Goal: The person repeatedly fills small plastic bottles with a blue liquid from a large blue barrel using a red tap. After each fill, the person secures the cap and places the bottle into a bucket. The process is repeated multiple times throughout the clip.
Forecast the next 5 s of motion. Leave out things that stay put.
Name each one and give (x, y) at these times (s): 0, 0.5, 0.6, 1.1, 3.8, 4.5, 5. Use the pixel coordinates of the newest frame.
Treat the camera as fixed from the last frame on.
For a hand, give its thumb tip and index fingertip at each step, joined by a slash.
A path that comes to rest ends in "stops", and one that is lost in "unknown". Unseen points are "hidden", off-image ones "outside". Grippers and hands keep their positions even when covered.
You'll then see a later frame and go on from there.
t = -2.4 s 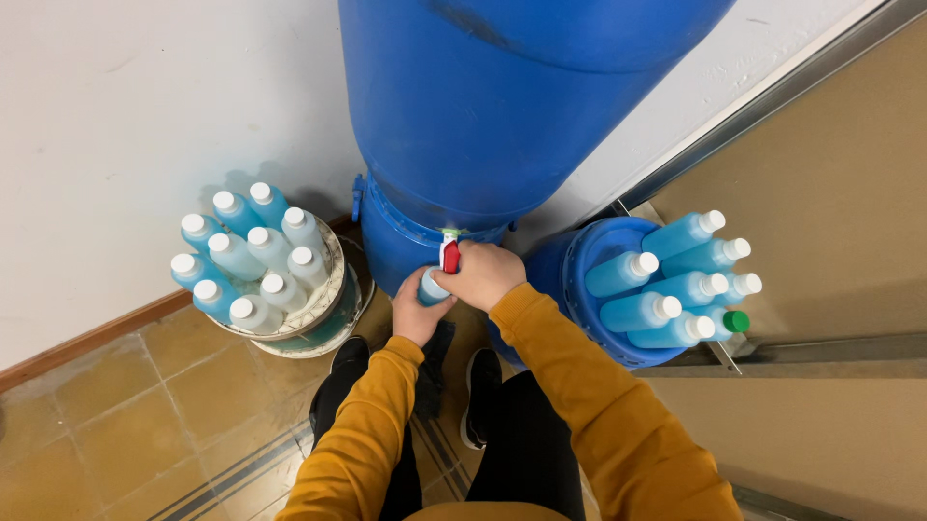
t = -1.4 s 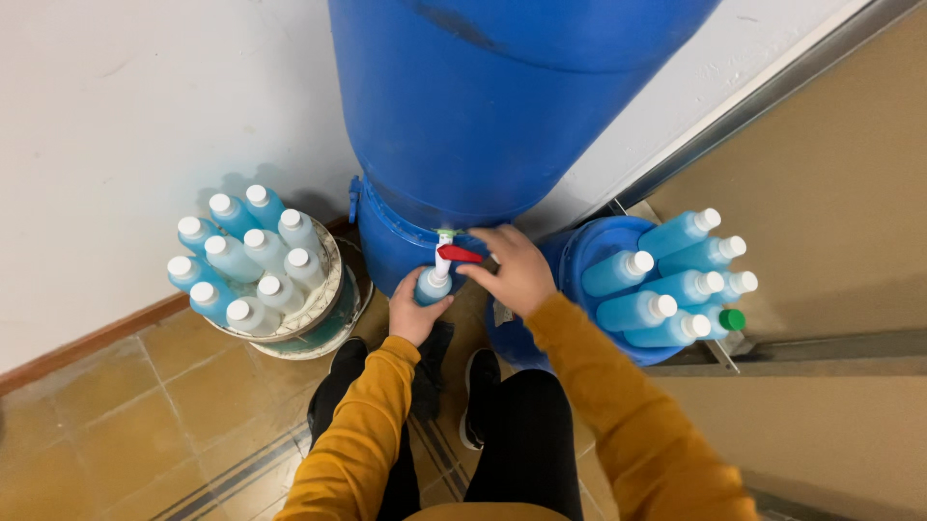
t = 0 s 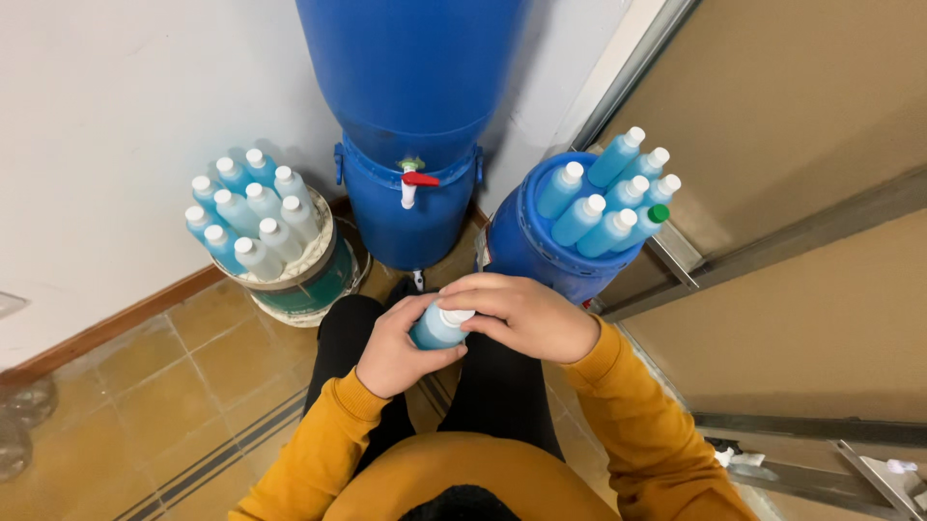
small plastic bottle: (437, 329) (444, 340) (444, 340) (448, 345) (583, 152) stops
white bottle cap: (456, 313) (468, 330) (470, 331) (470, 331) (600, 130) stops
left hand: (465, 352)/(450, 301) (473, 367)/(459, 313) (471, 369)/(457, 314) (477, 373)/(465, 319) (392, 341)/(361, 301) (289, 280)/(269, 271) (260, 257)/(242, 252)
right hand: (461, 321)/(436, 305) (466, 348)/(451, 323) (459, 351)/(461, 319) (459, 355)/(461, 297) (588, 137)/(603, 131) (587, 205)/(589, 195) (478, 346)/(484, 314)

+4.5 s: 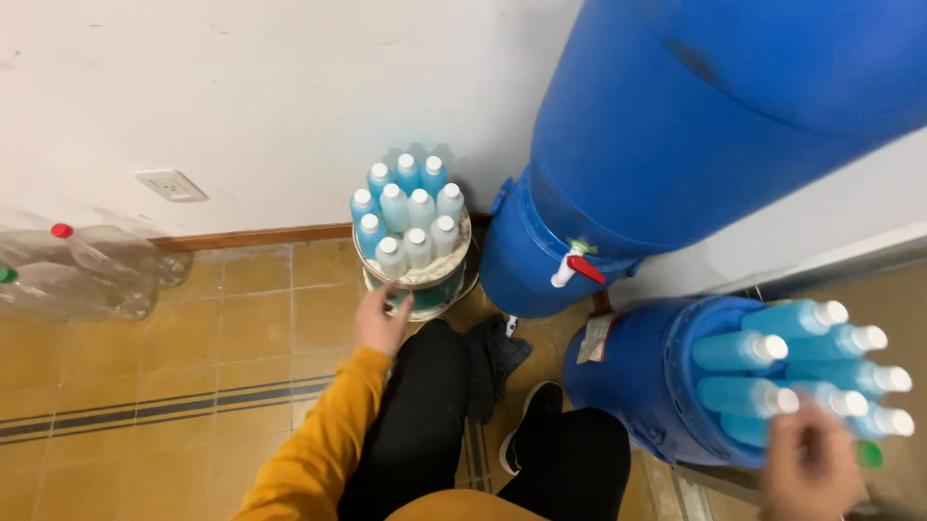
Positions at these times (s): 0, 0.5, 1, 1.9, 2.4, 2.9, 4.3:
small plastic bottle: (391, 259) (392, 262) (516, 459) (540, 450) (545, 419) (526, 365) (538, 291)
white bottle cap: (387, 247) (390, 255) (511, 452) (557, 440) (508, 370) hidden (516, 276)
left hand: (417, 303)/(403, 283) (401, 263)/(388, 249) (513, 481)/(520, 436) (587, 468)/(607, 423) (533, 399)/(539, 371) (546, 380)/(536, 343) (556, 310)/(539, 280)
right hand: (779, 404)/(788, 393) (560, 460)/(580, 428) (495, 493)/(513, 408) (520, 452)/(542, 418) (512, 435)/(555, 394) (526, 400)/(574, 331) (554, 259)/(555, 292)

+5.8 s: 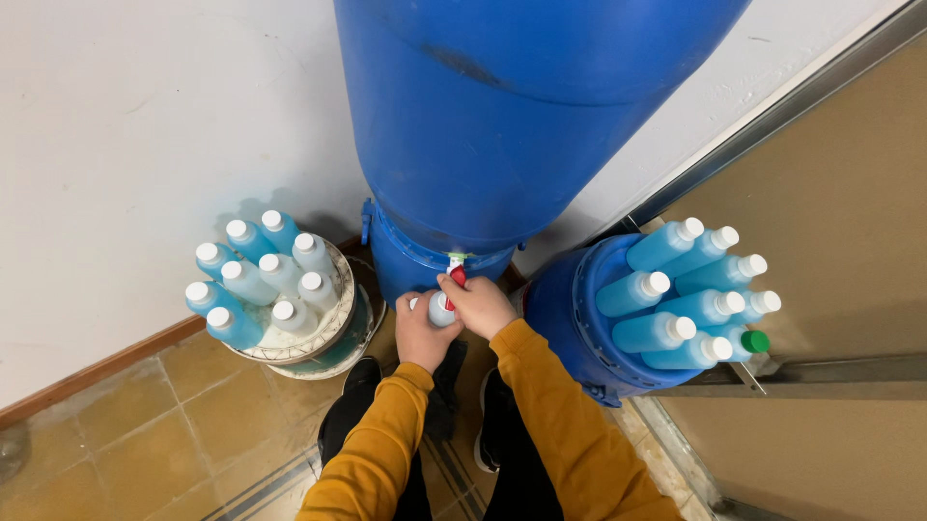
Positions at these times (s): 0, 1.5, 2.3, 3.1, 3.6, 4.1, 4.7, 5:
right hand: (437, 281)/(455, 321) (438, 281)/(454, 321) (440, 276)/(456, 321) (438, 277)/(457, 321) (439, 278)/(458, 322) (439, 280)/(458, 320) (440, 291)/(466, 294) (455, 294)/(473, 287)

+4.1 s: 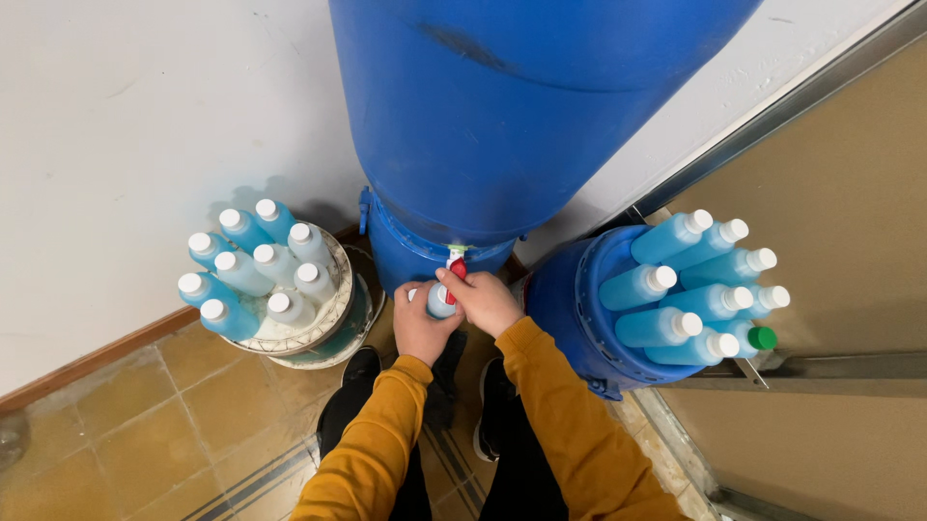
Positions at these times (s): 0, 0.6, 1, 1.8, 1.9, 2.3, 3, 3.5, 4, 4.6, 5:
small plastic bottle: (439, 301) (438, 301) (441, 301) (443, 307) (444, 314) (509, 439) outside outside outside (595, 512) (796, 258)
white bottle cap: (411, 294) (412, 293) (414, 293) (413, 300) (414, 305) (477, 401) outside outside outside (597, 502) (778, 219)
left hand: (463, 311)/(437, 286) (464, 313)/(438, 285) (465, 310)/(438, 282) (467, 320)/(438, 291) (468, 330)/(441, 300) (538, 477)/(520, 414) outside outside outside outside/(594, 477) (812, 259)/(778, 220)
right hand: (439, 273)/(458, 314) (439, 284)/(466, 288) (455, 288)/(474, 280) (497, 361)/(519, 318) (507, 386)/(529, 342) (482, 491)/(521, 385) outside/(529, 491) outside/(520, 508) outside/(528, 493) outside/(591, 467) (536, 482)/(558, 418)

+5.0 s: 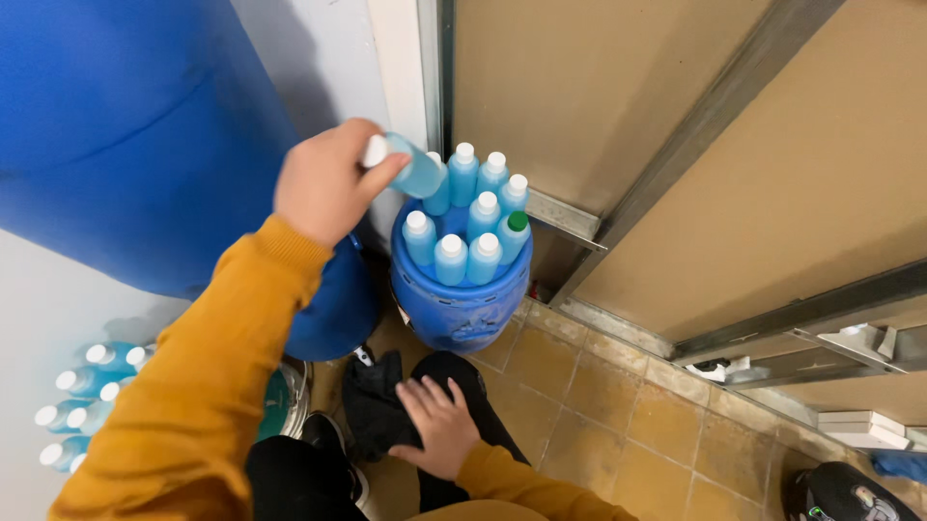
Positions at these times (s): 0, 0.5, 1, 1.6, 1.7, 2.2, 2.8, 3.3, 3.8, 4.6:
small plastic bottle: (410, 168) (447, 203) (433, 213) (427, 208) stops
small plastic bottle: (168, 423) (168, 423) (168, 423) (168, 423) (168, 423) (162, 420) (241, 519) outside (348, 452) (316, 416)
white bottle cap: (372, 151) (445, 177) (431, 192) (421, 194) stops
white bottle cap: (141, 423) (141, 423) (141, 423) (141, 423) (141, 423) (150, 418) outside (238, 504) (279, 464) hidden
left hand: (406, 165)/(378, 150) (461, 186)/(437, 178) (441, 204)/(425, 194) (362, 310)/(362, 305) (337, 367)/(336, 360) (173, 411)/(127, 415) outside/(208, 509) outside (296, 471)/(277, 425) (335, 411)/(316, 398)
right hand: (392, 437)/(405, 377) (395, 424)/(401, 383) (396, 421)/(402, 387) (400, 425)/(403, 397) (400, 424)/(402, 401) (381, 420)/(392, 406) (331, 506)/(313, 432) outside (328, 498)/(333, 450) (318, 447)/(319, 385)

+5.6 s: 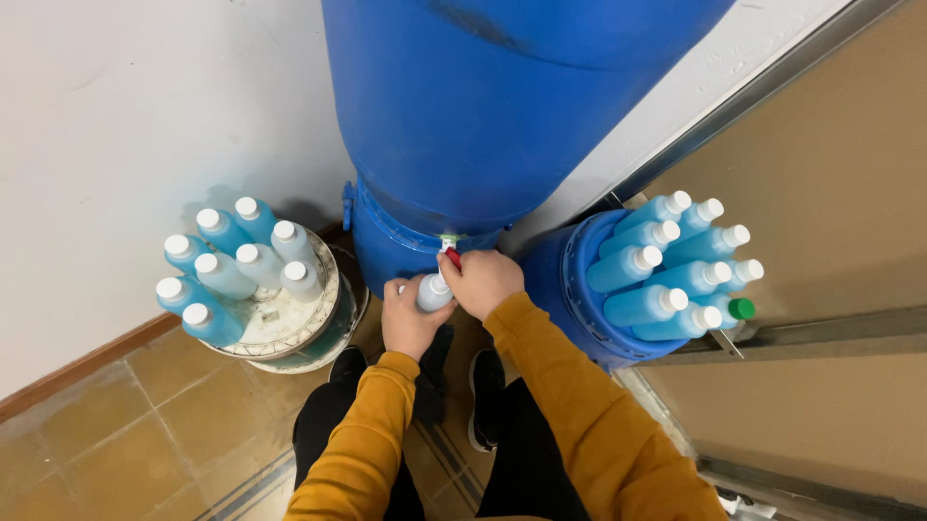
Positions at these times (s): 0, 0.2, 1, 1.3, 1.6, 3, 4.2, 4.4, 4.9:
right hand: (436, 261)/(465, 292) (458, 276)/(469, 309) (523, 398)/(534, 373) stops

